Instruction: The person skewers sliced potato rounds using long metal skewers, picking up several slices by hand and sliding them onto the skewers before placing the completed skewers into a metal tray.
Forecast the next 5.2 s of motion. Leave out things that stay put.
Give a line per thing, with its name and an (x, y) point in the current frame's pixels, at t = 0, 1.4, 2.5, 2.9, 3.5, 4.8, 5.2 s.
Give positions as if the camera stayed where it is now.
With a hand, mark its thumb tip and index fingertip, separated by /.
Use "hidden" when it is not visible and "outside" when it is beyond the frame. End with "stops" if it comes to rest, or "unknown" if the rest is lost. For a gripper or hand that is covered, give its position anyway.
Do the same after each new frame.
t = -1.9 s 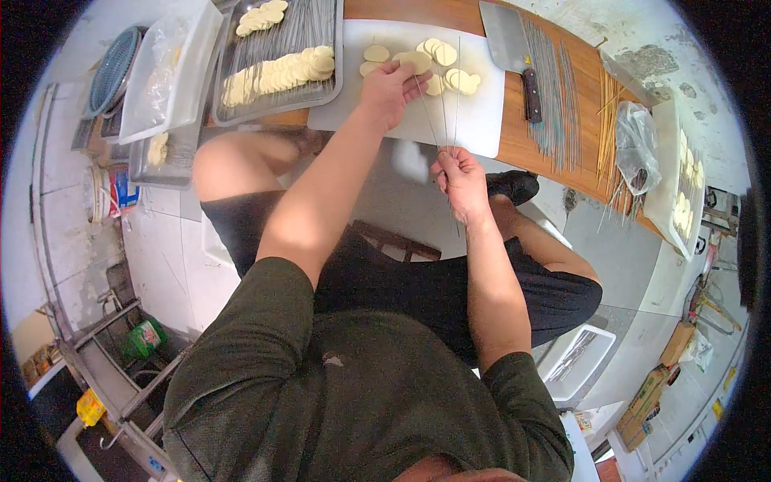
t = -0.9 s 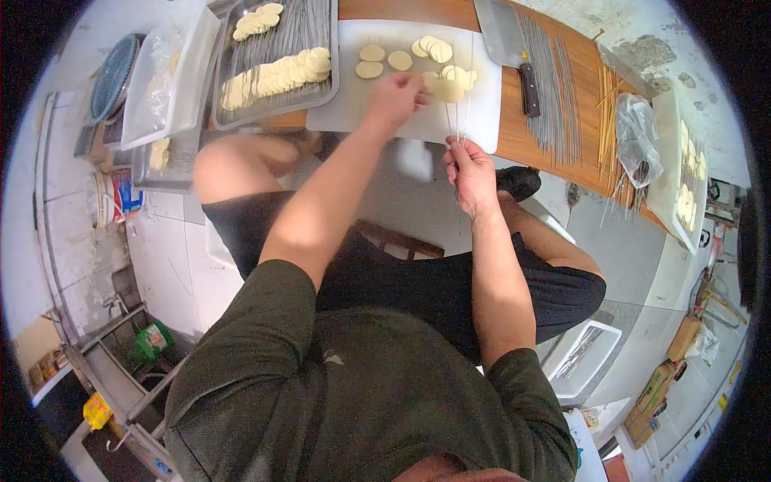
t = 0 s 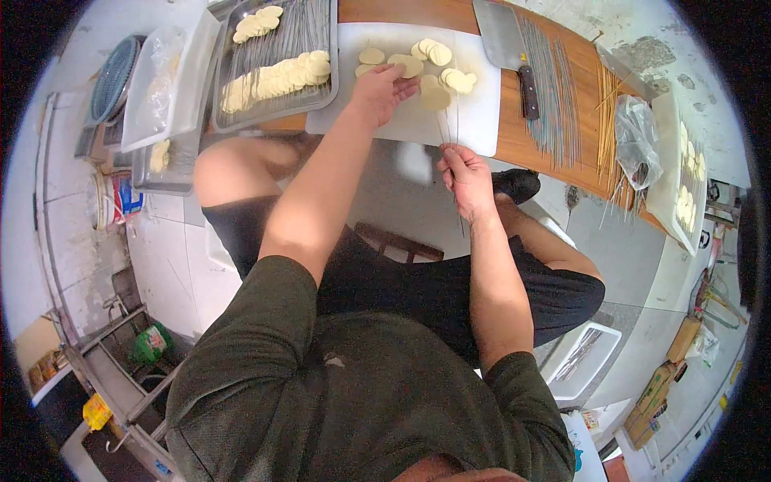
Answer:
bunch of metal skewers: (449, 133) (445, 136) (448, 134) (432, 128) stops
round potato slice: (436, 99) (430, 102) (432, 104) (395, 67) (391, 57) (399, 60) (405, 67)
round potato slice: (408, 66) (418, 68) (424, 83) (377, 53) (377, 40) (388, 42) (394, 49)
left hand: (401, 68)/(406, 69) (409, 66)/(414, 67) (426, 87)/(432, 89) (387, 54)/(394, 54) (393, 51)/(392, 47) (407, 57)/(403, 49) (405, 58)/(408, 56)

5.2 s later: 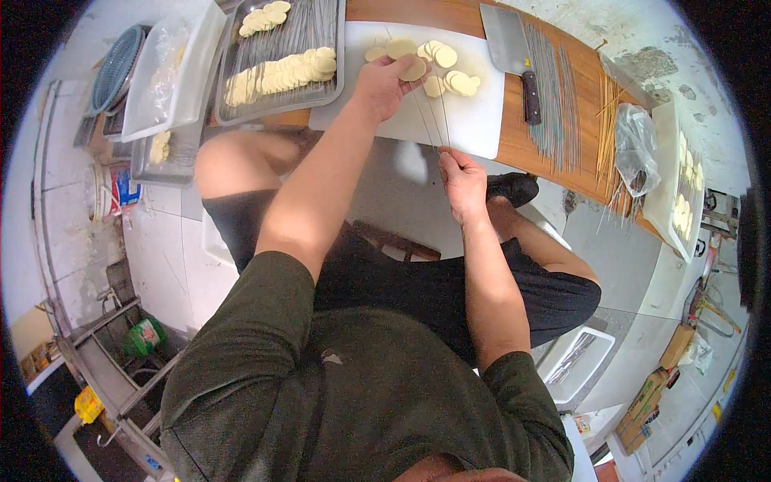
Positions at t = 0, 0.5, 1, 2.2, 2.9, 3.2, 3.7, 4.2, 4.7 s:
bunch of metal skewers: (436, 130) (438, 129) (440, 128) (444, 131) (363, 98) (355, 104) (341, 113) (324, 125) (324, 125)
bunch of metal skewers: hidden hidden hidden hidden (566, 106) (568, 106) (565, 100) (485, 131) (433, 136)
round potato slice: (412, 67) (415, 74) (422, 81) (433, 104) (376, 73) stops
round potato slice: (401, 49) (404, 53) (414, 59) (433, 83) (387, 67) (367, 62) stops
round potato slice: (434, 87) (434, 87) (434, 87) (434, 87) (434, 87) (434, 87) (428, 82) (428, 81) (419, 80)
left hand: (412, 58)/(415, 57) (407, 56)/(416, 56) (415, 60)/(425, 62) (429, 74)/(436, 77) (387, 45)/(378, 38) (435, 80)/(425, 66) (430, 88)/(426, 83) (426, 90)/(425, 86) (418, 79)/(418, 80)
right hand: (443, 155)/(438, 150) (444, 155)/(439, 150) (445, 152)/(439, 147) (444, 150)/(439, 145) (556, 124)/(553, 132) (563, 125)/(573, 136) (563, 118)/(565, 123) (486, 135)/(484, 139) (443, 163)/(440, 166)

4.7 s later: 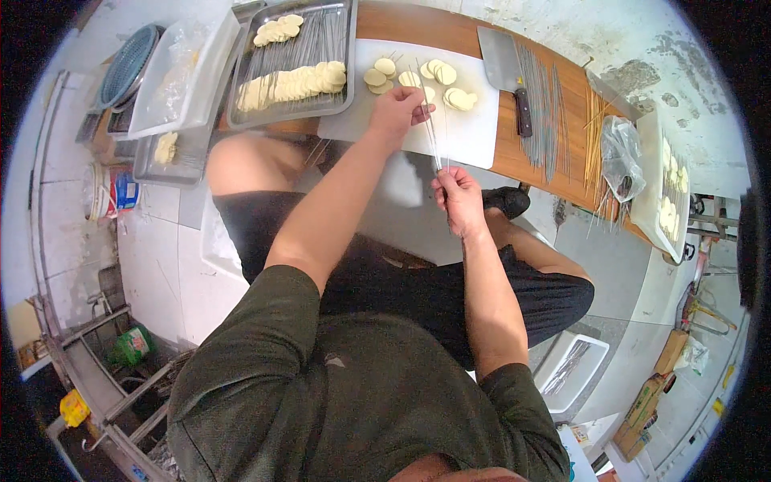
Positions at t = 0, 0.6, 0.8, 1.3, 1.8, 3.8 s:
bunch of metal skewers: (434, 147) (448, 148) (445, 147) (440, 151) (438, 151) (454, 144)
round potato slice: (424, 94) (411, 75) (401, 62) (391, 59) (399, 63) (445, 103)
left hand: (422, 95)/(421, 95) (405, 73)/(404, 71) (394, 65)/(395, 61) (388, 62)/(391, 59) (397, 67)/(398, 64) (408, 89)/(405, 74)

